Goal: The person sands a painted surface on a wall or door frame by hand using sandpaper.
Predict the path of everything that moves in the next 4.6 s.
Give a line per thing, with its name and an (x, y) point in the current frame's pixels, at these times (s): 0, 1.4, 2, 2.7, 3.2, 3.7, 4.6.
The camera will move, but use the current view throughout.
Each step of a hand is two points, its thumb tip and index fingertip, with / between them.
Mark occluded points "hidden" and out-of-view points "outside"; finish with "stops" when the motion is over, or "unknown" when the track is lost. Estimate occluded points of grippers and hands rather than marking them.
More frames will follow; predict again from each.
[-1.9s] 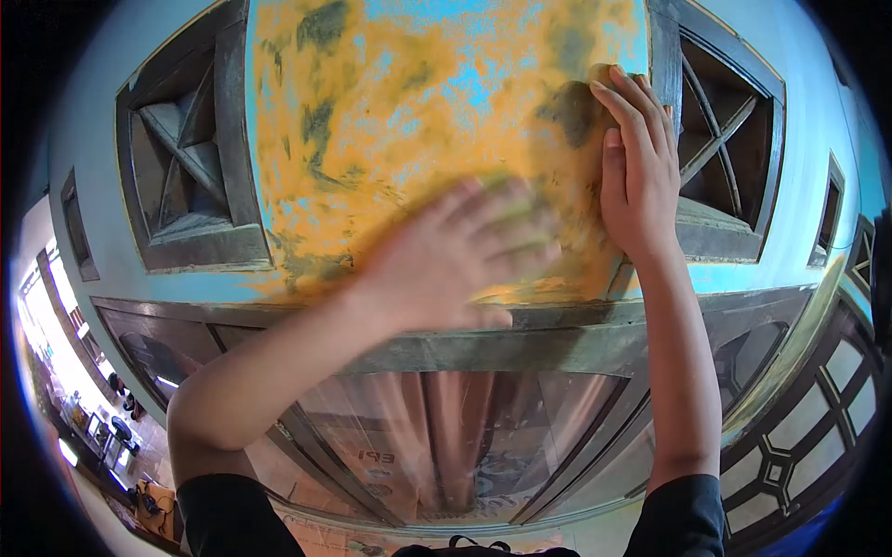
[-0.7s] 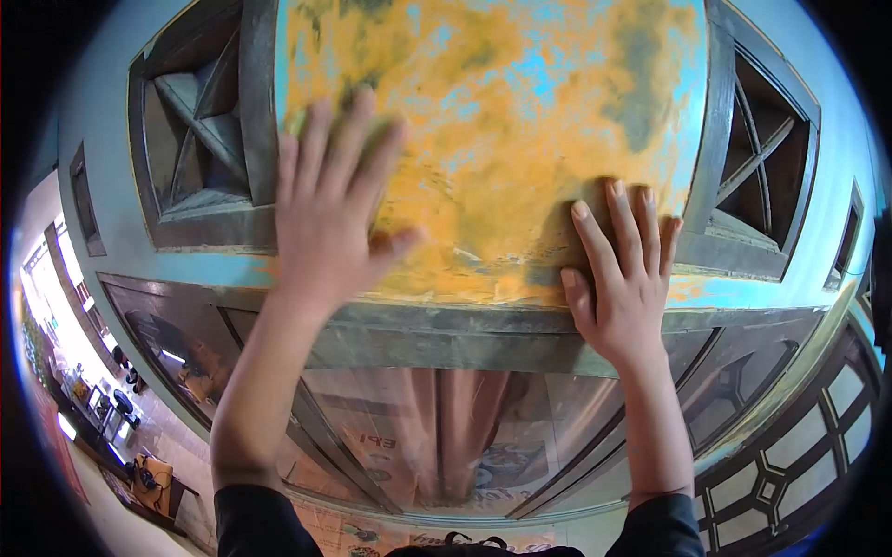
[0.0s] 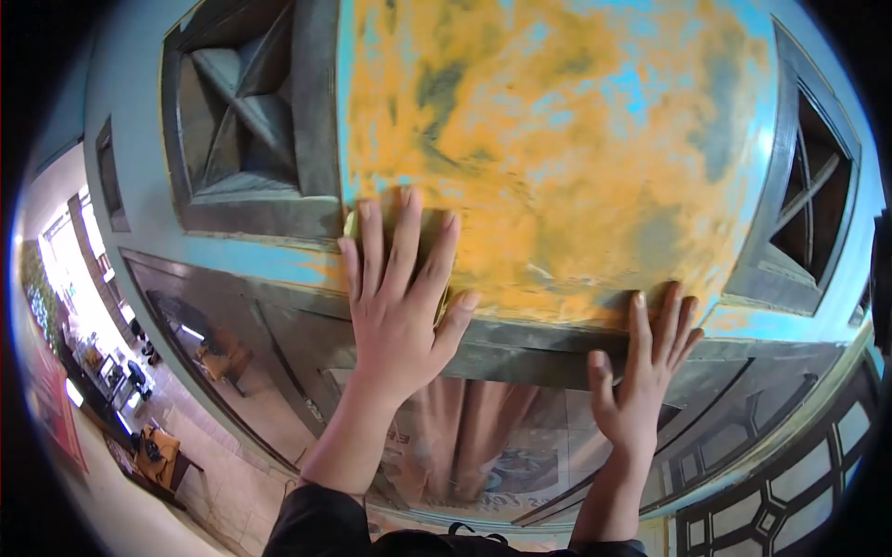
folded yellow-green sandpaper: (400, 251) (290, 259) (308, 273) (323, 265) (324, 289) (323, 290) (341, 239)
left hand: (474, 298)/(441, 225) (362, 297)/(313, 231) (381, 317)/(333, 248) (406, 319)/(353, 241) (405, 337)/(349, 265) (403, 331)/(349, 260) (430, 310)/(381, 220)

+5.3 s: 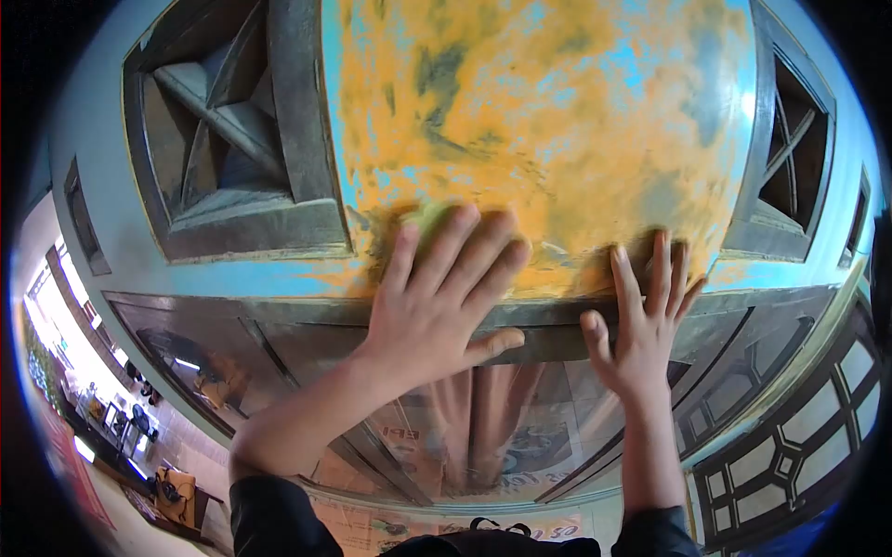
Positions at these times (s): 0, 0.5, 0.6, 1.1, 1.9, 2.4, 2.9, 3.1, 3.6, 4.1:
folded yellow-green sandpaper: (446, 248) (394, 112) (425, 130) (522, 180) (465, 58) (556, 178) (489, 178) (527, 257) (468, 184) (488, 274)
left hand: (511, 328)/(499, 230) (500, 231)/(474, 117) (514, 234)/(498, 124) (558, 292)/(586, 195) (567, 175)/(561, 65) (594, 293)/(626, 200) (563, 285)/(573, 186) (572, 337)/(597, 263) (560, 284)/(556, 191) (544, 337)/(539, 255)
right hand: (586, 308)/(614, 249) (650, 191)/(665, 126) (653, 189)/(670, 125) unknown

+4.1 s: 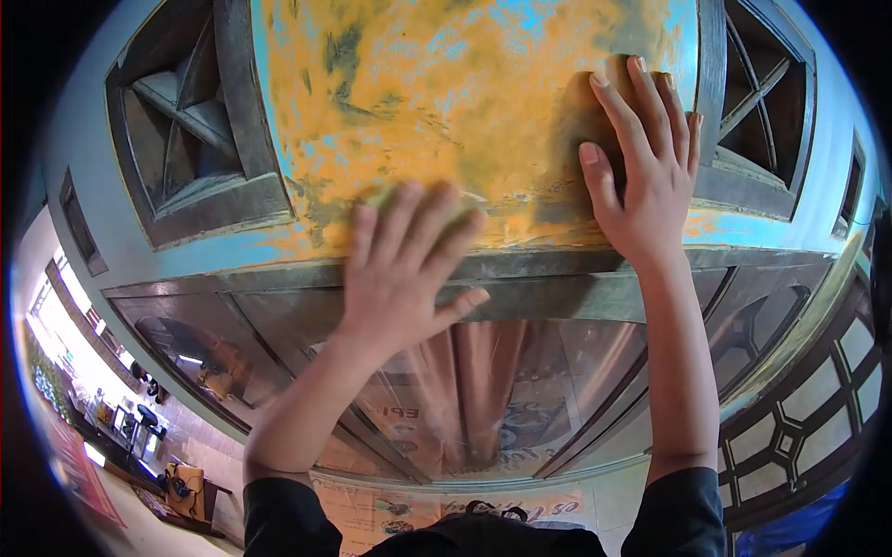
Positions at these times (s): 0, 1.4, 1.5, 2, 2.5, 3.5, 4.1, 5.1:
folded yellow-green sandpaper: (415, 227) (280, 246) (291, 267) (275, 248) (278, 253) (284, 263) hidden (283, 237)
left hand: (480, 289)/(463, 205) (357, 275)/(300, 218) (365, 289)/(306, 237) (351, 274)/(299, 220) unknown
right hand: (592, 142)/(595, 82) (502, 285)/(556, 217) unknown

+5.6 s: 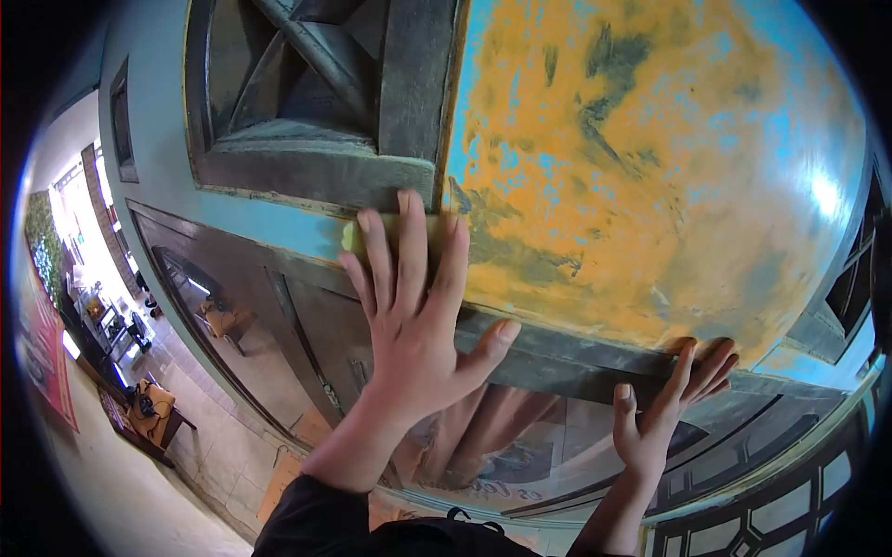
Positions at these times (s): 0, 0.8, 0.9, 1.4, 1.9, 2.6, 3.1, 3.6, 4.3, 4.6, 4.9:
folded yellow-green sandpaper: (430, 250) (481, 251) (514, 221) (683, 258) (676, 326) (849, 203) (800, 185) (793, 177) (841, 177) (862, 208) (765, 274)

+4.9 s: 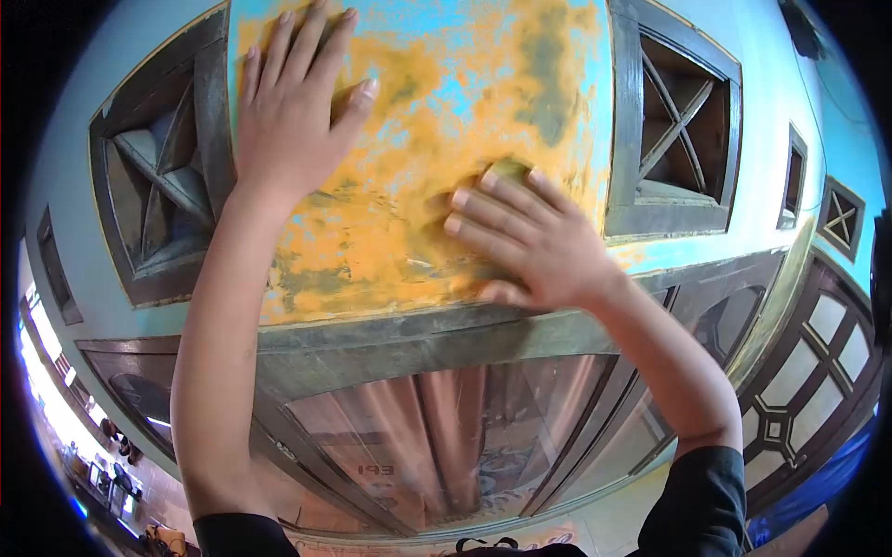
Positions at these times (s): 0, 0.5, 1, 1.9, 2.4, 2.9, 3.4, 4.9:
folded yellow-green sandpaper: (505, 201) (529, 260) (583, 273) (531, 296) (487, 310) (563, 297) (516, 304) (540, 293)
right hand: (482, 298)/(456, 216) (486, 317)/(491, 247) (517, 304)/(555, 247) (480, 318)/(511, 274) (431, 341)/(464, 290) (516, 312)/(550, 270) (462, 334)/(479, 292) (485, 326)/(506, 280)

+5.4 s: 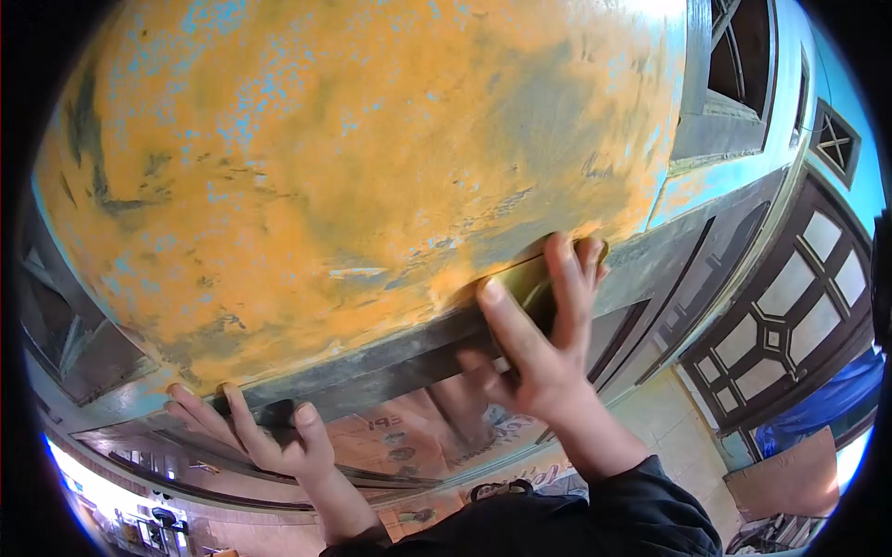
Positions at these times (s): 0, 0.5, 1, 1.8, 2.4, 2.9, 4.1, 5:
folded yellow-green sandpaper: (539, 287) (539, 296) (559, 279) (548, 298) (571, 281) (585, 277) (658, 250) (682, 196)
right hand: (474, 341)/(475, 289) (481, 349)/(476, 296) (496, 339)/(498, 277) (498, 347)/(488, 296) (521, 323)/(523, 268) (536, 312)/(538, 258) (613, 279)/(638, 223) (606, 282)/(637, 166)

